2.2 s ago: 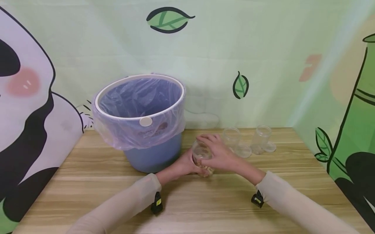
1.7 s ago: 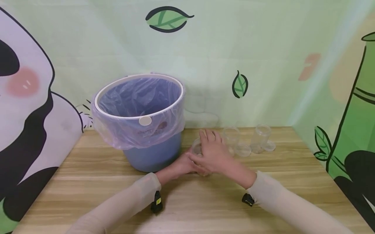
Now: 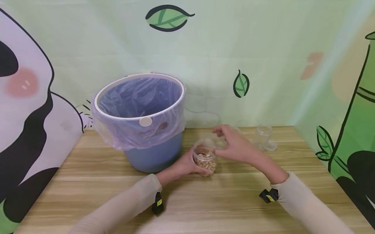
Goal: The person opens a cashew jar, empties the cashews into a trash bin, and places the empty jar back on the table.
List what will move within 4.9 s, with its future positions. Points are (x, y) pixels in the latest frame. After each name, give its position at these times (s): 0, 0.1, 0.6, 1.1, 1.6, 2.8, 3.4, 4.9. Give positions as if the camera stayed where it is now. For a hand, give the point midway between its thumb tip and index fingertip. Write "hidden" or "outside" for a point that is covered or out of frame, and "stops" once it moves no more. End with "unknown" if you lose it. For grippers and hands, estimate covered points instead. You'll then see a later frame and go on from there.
clear plastic jar: (205, 159) (205, 159) (205, 159) (205, 158) (206, 156) (206, 156) (198, 160) (156, 155)
clear plastic jar lid: (216, 143) (217, 143) (224, 152) (228, 165) (231, 169) (236, 173) stops
cashews: (206, 164) (205, 164) (206, 164) (206, 164) (206, 162) (205, 163) (197, 169) (158, 159)
left hand: (204, 155) (205, 155) (205, 155) (204, 155) (205, 153) (204, 152) (197, 155) (162, 156)
right hand: (209, 139) (212, 139) (217, 149) (222, 160) (226, 162) (229, 169) (222, 148) (182, 96)

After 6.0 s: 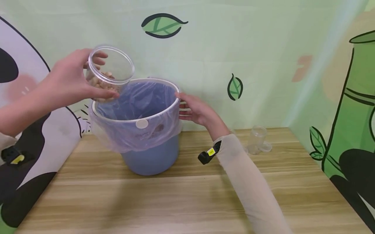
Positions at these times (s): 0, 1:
clear plastic jar: (108, 73) (122, 59)
cashews: (104, 83) (115, 62)
left hand: (118, 81) (123, 65)

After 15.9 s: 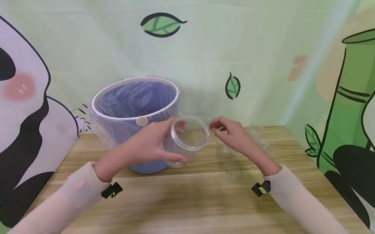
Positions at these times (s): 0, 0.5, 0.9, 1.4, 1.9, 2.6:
clear plastic jar: (186, 140) (192, 149) (199, 150) (201, 148) (204, 151) (204, 153)
left hand: (184, 141) (191, 148) (197, 146) (199, 145) (201, 146) (201, 148)
right hand: (208, 127) (211, 133) (214, 138) (219, 144) (218, 149) (217, 157)

